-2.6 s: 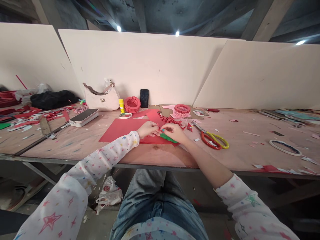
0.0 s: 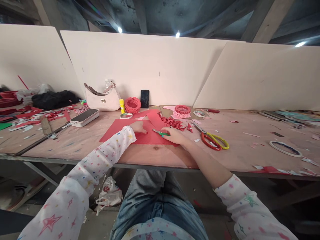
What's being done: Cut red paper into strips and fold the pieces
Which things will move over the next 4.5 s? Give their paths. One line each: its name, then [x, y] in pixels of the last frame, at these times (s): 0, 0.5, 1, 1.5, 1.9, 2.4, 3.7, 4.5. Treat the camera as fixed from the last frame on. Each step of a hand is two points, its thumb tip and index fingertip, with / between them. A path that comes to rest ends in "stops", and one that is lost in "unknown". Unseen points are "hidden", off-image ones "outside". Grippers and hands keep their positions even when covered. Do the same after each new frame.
green utility knife: [163, 134] [163, 134] [164, 134] [174, 139] stops
red paper rectangle: [148, 127] [148, 127] [149, 127] [155, 129] [161, 134] [164, 125] [166, 125] [168, 127]
left hand: [147, 133]/[143, 130] [146, 133]/[145, 131] [147, 130]/[152, 124] [155, 125]/[156, 118] [163, 127]/[164, 123] [159, 119]/[161, 123] [164, 125]/[163, 129] [164, 125]/[162, 130]
right hand: [164, 136]/[160, 131] [164, 136]/[160, 132] [164, 135]/[160, 132] [168, 123]/[164, 125] [164, 129]/[160, 127] [163, 129]/[161, 125] [165, 127]/[164, 126] [169, 122]/[167, 121]

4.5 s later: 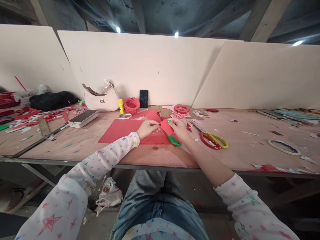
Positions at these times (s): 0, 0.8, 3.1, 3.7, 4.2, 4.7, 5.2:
green utility knife: [173, 140] [173, 140] [163, 131] [163, 132] [162, 142] [167, 141] [171, 143]
red paper rectangle: [166, 127] [160, 123] [152, 133] [151, 133] [151, 133] [152, 133] [156, 135]
left hand: [163, 125]/[161, 130] [157, 120]/[155, 125] [154, 130]/[150, 131] [148, 129]/[147, 129] [148, 128]/[147, 129] [148, 127]/[149, 127] [156, 135]/[157, 130]
right hand: [168, 121]/[166, 121] [167, 125]/[165, 123] [162, 140]/[158, 142] [167, 135]/[159, 129] [167, 145]/[156, 142] [168, 144]/[159, 138] [169, 145]/[162, 141]

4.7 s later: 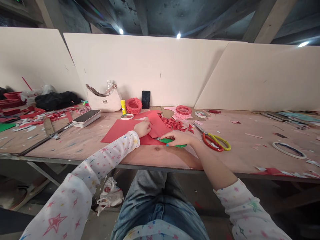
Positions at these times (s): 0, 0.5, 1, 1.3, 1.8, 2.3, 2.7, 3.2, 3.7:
left hand: [150, 128]/[151, 128] [158, 136]/[159, 131] unknown

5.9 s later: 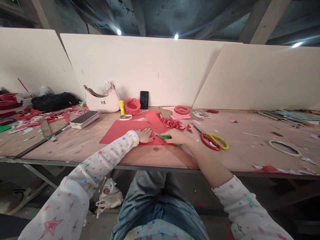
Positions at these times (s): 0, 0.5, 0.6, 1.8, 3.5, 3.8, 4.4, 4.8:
red paper rectangle: [154, 136] [154, 136] [154, 136] [155, 122] hidden hidden hidden hidden
red paper strip: hidden hidden hidden [159, 137] [165, 131] stops
left hand: [154, 138]/[153, 130] [155, 138]/[153, 130] [155, 138]/[153, 130] [151, 119]/[149, 122] [162, 128]/[164, 129] [166, 128]/[164, 129] stops
right hand: [168, 140]/[159, 136] [166, 140]/[158, 136] [166, 140]/[158, 136] [163, 138]/[159, 133] [165, 130]/[164, 122] [163, 132]/[163, 125] [165, 125]/[164, 127] [165, 125]/[164, 127]

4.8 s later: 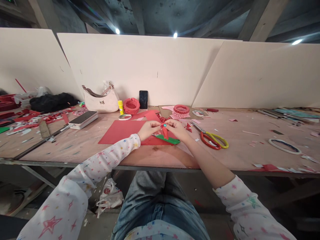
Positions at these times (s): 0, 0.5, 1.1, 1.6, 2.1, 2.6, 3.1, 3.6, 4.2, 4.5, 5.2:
left hand: [164, 126]/[163, 128] [164, 127]/[162, 130] [162, 126]/[159, 129] [161, 128]/[159, 133] [158, 122]/[156, 130] [160, 125]/[158, 133] [159, 125]/[160, 130] [159, 125]/[158, 129] [160, 131]/[166, 131] [160, 131]/[165, 132] [162, 127]/[163, 133]
right hand: [164, 125]/[163, 127] [164, 125]/[164, 127] [165, 125]/[163, 127] [164, 128]/[163, 130] [169, 127]/[168, 130] [167, 127]/[164, 127] [169, 127]/[170, 130] [168, 127]/[164, 126] stops

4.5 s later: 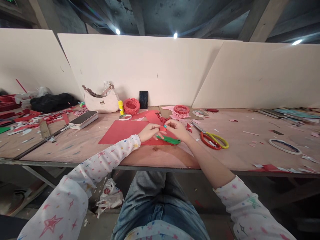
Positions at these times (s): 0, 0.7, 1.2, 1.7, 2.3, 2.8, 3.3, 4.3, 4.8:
left hand: [160, 131]/[165, 132] [163, 127]/[163, 134] [162, 128]/[161, 134] [162, 126]/[162, 133] [162, 128]/[162, 134] [160, 131]/[160, 135] [158, 129]/[158, 131] [158, 132]/[161, 135] [159, 132]/[162, 135]

